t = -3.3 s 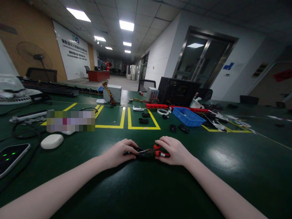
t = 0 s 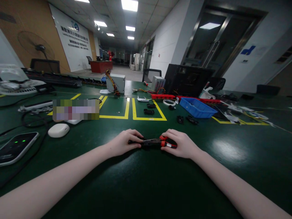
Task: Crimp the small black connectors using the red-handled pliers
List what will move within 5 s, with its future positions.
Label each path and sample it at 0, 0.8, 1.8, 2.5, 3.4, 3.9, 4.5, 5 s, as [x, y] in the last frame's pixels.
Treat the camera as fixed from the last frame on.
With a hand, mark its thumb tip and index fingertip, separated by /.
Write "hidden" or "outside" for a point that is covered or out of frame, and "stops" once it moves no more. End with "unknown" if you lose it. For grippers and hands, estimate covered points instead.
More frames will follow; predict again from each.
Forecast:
red-handled needle-nose pliers: [161, 142] [161, 142] [165, 140] [168, 137] stops
small black connector: [141, 144] [141, 141] [143, 140] [144, 141] [134, 124] [137, 130] [139, 141] [139, 141]
left hand: [140, 146]/[146, 143] [140, 142]/[145, 141] [140, 141]/[146, 138] [142, 138]/[146, 139] [131, 121]/[134, 128] [137, 129]/[139, 131] [139, 143]/[142, 141] [139, 143]/[143, 141]
right hand: [162, 147]/[161, 138] [163, 145]/[160, 134] [166, 141]/[162, 129] [163, 142]/[154, 133] [146, 133]/[142, 131] [149, 126]/[147, 128] [148, 138]/[143, 139] [145, 140]/[143, 142]

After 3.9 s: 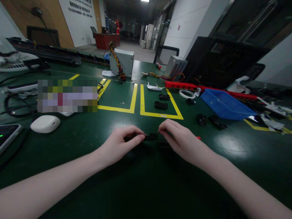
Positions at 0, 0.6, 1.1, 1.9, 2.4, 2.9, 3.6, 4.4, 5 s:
red-handled needle-nose pliers: [188, 144] [188, 144] [188, 144] [188, 144] [188, 144] [188, 144] [188, 144] [184, 145] [187, 159]
small black connector: [145, 137] [146, 151] [145, 152] [148, 152] [146, 151] [151, 148] [152, 149] [153, 153] [154, 155]
left hand: [144, 137]/[147, 139] [146, 155]/[151, 153] [146, 155]/[152, 154] [146, 156]/[153, 153] [147, 156]/[152, 151] [147, 155]/[154, 151] [147, 156]/[156, 152] [147, 157]/[152, 152] [146, 158]/[148, 157]
right hand: [162, 133]/[159, 135] [160, 152]/[153, 152] [155, 152]/[152, 154] [156, 155]/[152, 158] [157, 154]/[151, 157] [156, 152]/[151, 157] [156, 153]/[153, 162] [187, 153]/[187, 138] [192, 162]/[190, 146]

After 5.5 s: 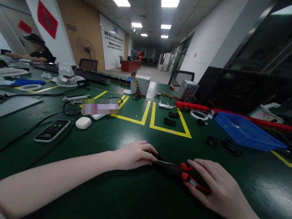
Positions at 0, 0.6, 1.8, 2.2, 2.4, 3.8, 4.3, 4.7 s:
red-handled needle-nose pliers: [184, 172] [183, 174] [180, 174] [180, 172] [181, 172] [193, 166] [187, 172] [184, 169]
right hand: [189, 179]/[188, 162] [189, 182]/[186, 165] [185, 180]/[180, 165] [184, 180]/[180, 164] [187, 178]/[182, 162] [198, 164]/[196, 154] [190, 174]/[186, 159] [186, 174]/[184, 158]

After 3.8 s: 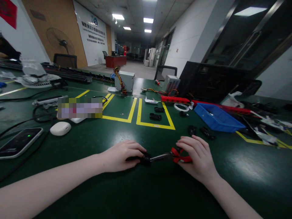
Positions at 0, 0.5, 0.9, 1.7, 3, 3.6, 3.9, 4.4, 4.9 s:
red-handled needle-nose pliers: [175, 156] [170, 162] [168, 160] [167, 164] [167, 165] [168, 164] [169, 164] [176, 155] [164, 147]
small black connector: [143, 159] [143, 161] [143, 161] [144, 162] [144, 160] [145, 157] [145, 156] [143, 156] [142, 151]
left hand: [137, 161]/[145, 160] [136, 162]/[146, 161] [135, 161]/[144, 161] [137, 163]/[145, 163] [137, 163]/[145, 161] [138, 160]/[149, 155] [137, 159]/[151, 155] [137, 156]/[147, 152] [136, 152]/[143, 150]
right hand: [179, 153]/[177, 145] [173, 163]/[169, 150] [170, 164]/[168, 150] [168, 167]/[165, 153] [167, 168]/[164, 152] [167, 169]/[164, 155] [168, 169]/[168, 161] [179, 158]/[172, 151] [167, 149]/[162, 144]

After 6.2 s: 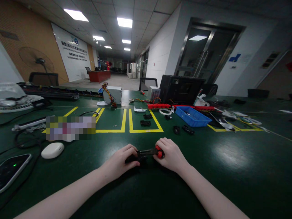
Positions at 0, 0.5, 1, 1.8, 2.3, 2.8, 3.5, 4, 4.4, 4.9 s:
left hand: [137, 163]/[137, 159] [138, 164]/[136, 160] [138, 167]/[134, 163] [137, 162]/[140, 159] [137, 162]/[139, 159] [137, 161]/[140, 157] [136, 161]/[138, 160] [137, 161]/[138, 160] [137, 163]/[138, 161] [137, 164]/[143, 158]
right hand: [156, 154]/[157, 150] [154, 155]/[155, 151] [154, 158]/[154, 154] [154, 156]/[155, 153] [154, 155]/[156, 153] [154, 156]/[157, 154] [154, 157]/[155, 154] [154, 157]/[155, 154] [154, 157]/[156, 155] [154, 159]/[156, 158]

